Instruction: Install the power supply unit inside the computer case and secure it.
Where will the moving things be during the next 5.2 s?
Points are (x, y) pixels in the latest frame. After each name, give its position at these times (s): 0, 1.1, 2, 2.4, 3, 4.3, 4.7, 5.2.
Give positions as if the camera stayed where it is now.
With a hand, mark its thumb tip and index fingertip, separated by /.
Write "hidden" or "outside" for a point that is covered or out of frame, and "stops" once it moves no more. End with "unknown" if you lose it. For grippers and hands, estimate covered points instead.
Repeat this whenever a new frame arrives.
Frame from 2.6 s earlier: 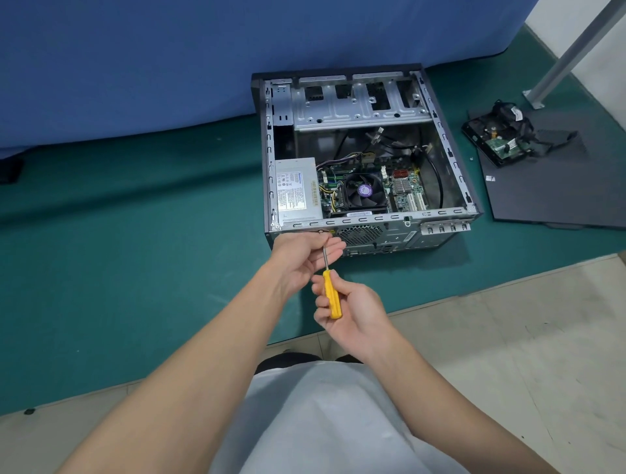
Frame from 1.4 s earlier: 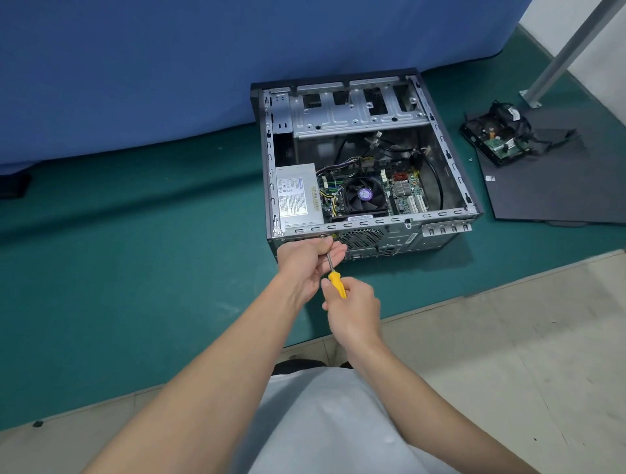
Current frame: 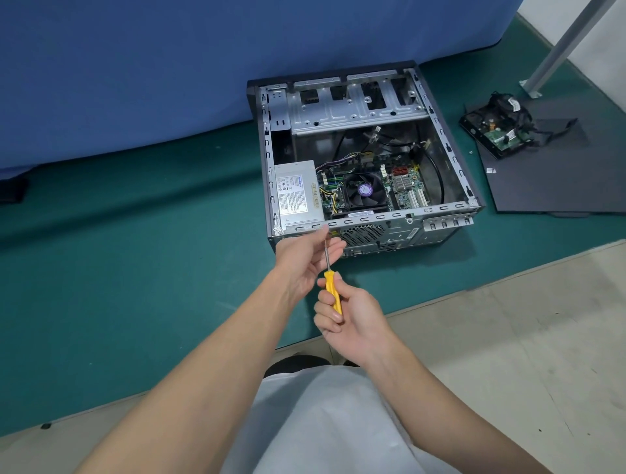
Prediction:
yellow-handled screwdriver: (331, 283) (339, 279) (334, 278) (369, 265) (524, 168) (489, 103) (484, 115) (410, 211)
small silver screw: hidden (328, 245) (324, 233) hidden hidden hidden hidden hidden
left hand: (329, 227)/(333, 240) (332, 244)/(335, 244) (320, 221)/(336, 242) (312, 218)/(329, 249) (462, 154)/(444, 128) (450, 112)/(429, 98) (459, 114)/(469, 107) (377, 218)/(397, 204)
right hand: (331, 275)/(318, 284) (333, 274)/(333, 292) (329, 276)/(329, 298) (364, 265)/(370, 284) (505, 170)/(514, 177) (468, 118)/(473, 118) (454, 113)/(459, 115) (382, 212)/(384, 218)

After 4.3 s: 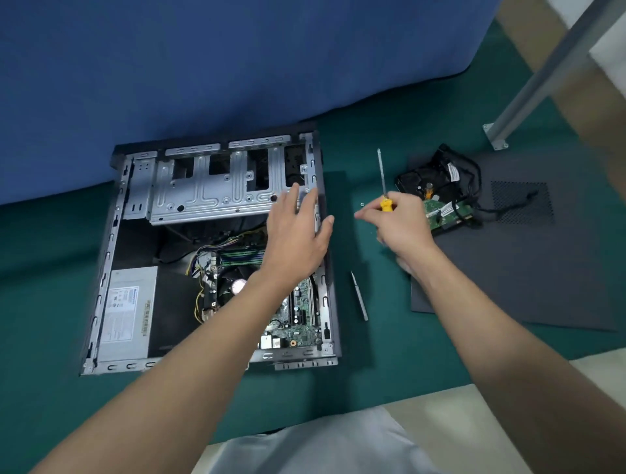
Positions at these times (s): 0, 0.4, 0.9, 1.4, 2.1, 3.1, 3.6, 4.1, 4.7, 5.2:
yellow-handled screwdriver: (385, 197) (307, 272) (180, 411) (146, 423) (151, 381) (157, 371) (146, 424) (154, 413) stops
small silver screw: hidden (271, 266) hidden hidden hidden hidden (151, 364) stops
left hand: (328, 211)/(313, 185) (267, 273)/(275, 269) (130, 422)/(143, 417) (119, 425)/(127, 427) (141, 383)/(139, 388) (151, 375)/(151, 373) (149, 372)/(157, 365) stops
right hand: (359, 214)/(365, 216) (271, 262)/(276, 267) (157, 398)/(148, 415) (130, 421)/(133, 415) (152, 385)/(150, 376) (162, 376)/(158, 366) (138, 421)/(141, 420) (146, 410)/(150, 405) (145, 408)/(149, 405) (145, 408)/(153, 400)

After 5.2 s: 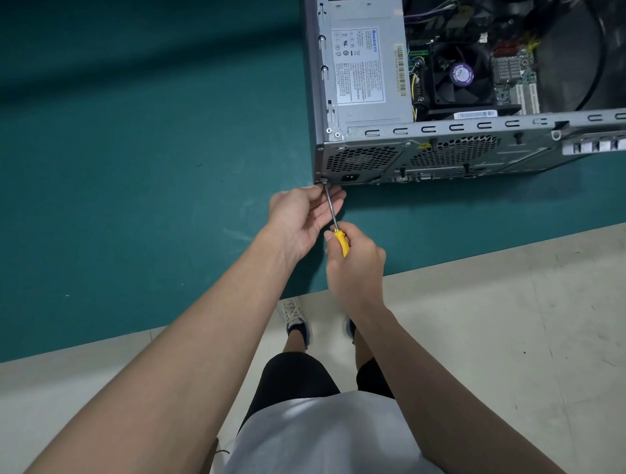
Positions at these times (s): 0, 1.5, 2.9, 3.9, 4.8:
yellow-handled screwdriver: (339, 236) (329, 252) (335, 237) stops
left hand: (321, 193)/(331, 188) (329, 188)/(329, 189) (331, 192)/(331, 194) (334, 79)/(329, 142) (329, 90)/(327, 137)
right hand: (333, 229)/(332, 225) (323, 230)/(318, 240) (332, 238)/(334, 254) (333, 233)/(324, 243) (331, 230)/(318, 240)

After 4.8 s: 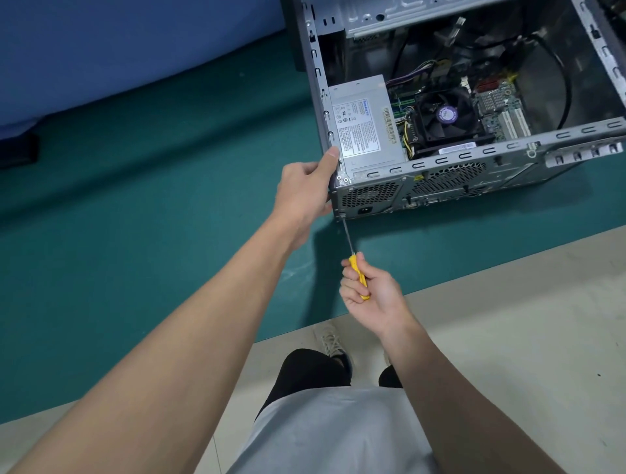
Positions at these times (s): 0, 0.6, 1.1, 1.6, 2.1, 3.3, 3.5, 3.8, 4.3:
right hand: (354, 257)/(343, 266) (354, 256)/(349, 272) (351, 251)/(349, 271) (346, 247)/(352, 257) (348, 244)/(338, 258) (354, 248)/(339, 255) (346, 240)/(344, 257) (349, 249)/(339, 260) (351, 244)/(352, 260)

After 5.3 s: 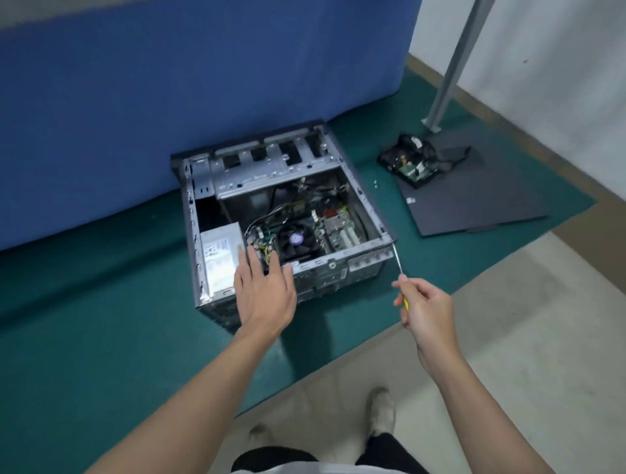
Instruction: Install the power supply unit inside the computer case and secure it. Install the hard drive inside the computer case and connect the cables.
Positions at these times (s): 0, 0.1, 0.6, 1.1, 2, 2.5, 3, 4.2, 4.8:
yellow-handled screwdriver: (403, 285) (423, 269) (404, 228) (393, 216) (397, 210) stops
black SATA power cable: (436, 156) (436, 156) (436, 156) (436, 156) (434, 130) (417, 112) (450, 119) (505, 79) (505, 79)
left hand: (286, 263)/(271, 249) (292, 254)/(275, 243) (315, 231)/(294, 224) (365, 170)/(338, 145) (357, 165)/(339, 151) (391, 114)/(399, 127) (420, 140)/(428, 129) (394, 161)/(399, 159) (411, 152)/(400, 157)
right hand: (401, 277)/(391, 289) (418, 260)/(410, 270) (402, 225)/(397, 223) (395, 217)/(394, 218) (407, 143)/(404, 147) (425, 139)/(407, 136) (445, 160)/(438, 154) (406, 173)/(422, 163) (425, 137)/(426, 151)

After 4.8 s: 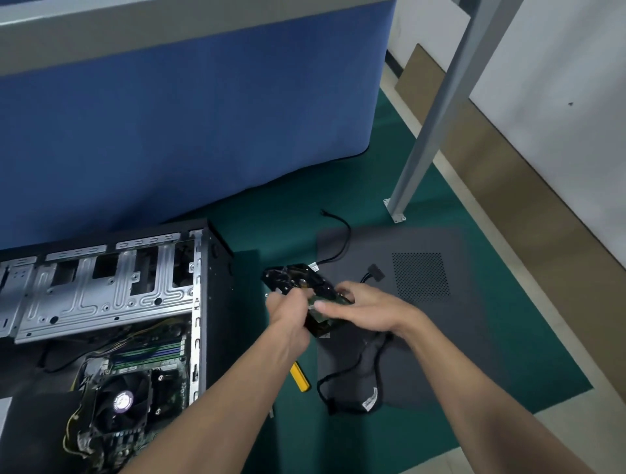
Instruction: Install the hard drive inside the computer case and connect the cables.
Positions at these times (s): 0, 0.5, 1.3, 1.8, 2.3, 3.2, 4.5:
hard drive with green circuit board: (305, 293) (244, 246) (237, 257) (240, 254) (239, 235) (239, 224) (221, 229)
black SATA power cable: (377, 366) (302, 357) (281, 388) (311, 405) (321, 441) (277, 430) (284, 389)
left hand: (314, 295)/(303, 291) (248, 241)/(251, 218) (257, 246)/(255, 247) (225, 239)/(169, 206) (232, 228)/(219, 222) (234, 216)/(214, 211) (218, 219)/(192, 218)
right hand: (312, 302)/(325, 308) (293, 283)/(317, 274) (258, 267)/(271, 255) (309, 265)/(288, 271) (301, 287)/(288, 305) (296, 282)/(285, 297) (305, 273)/(299, 276)

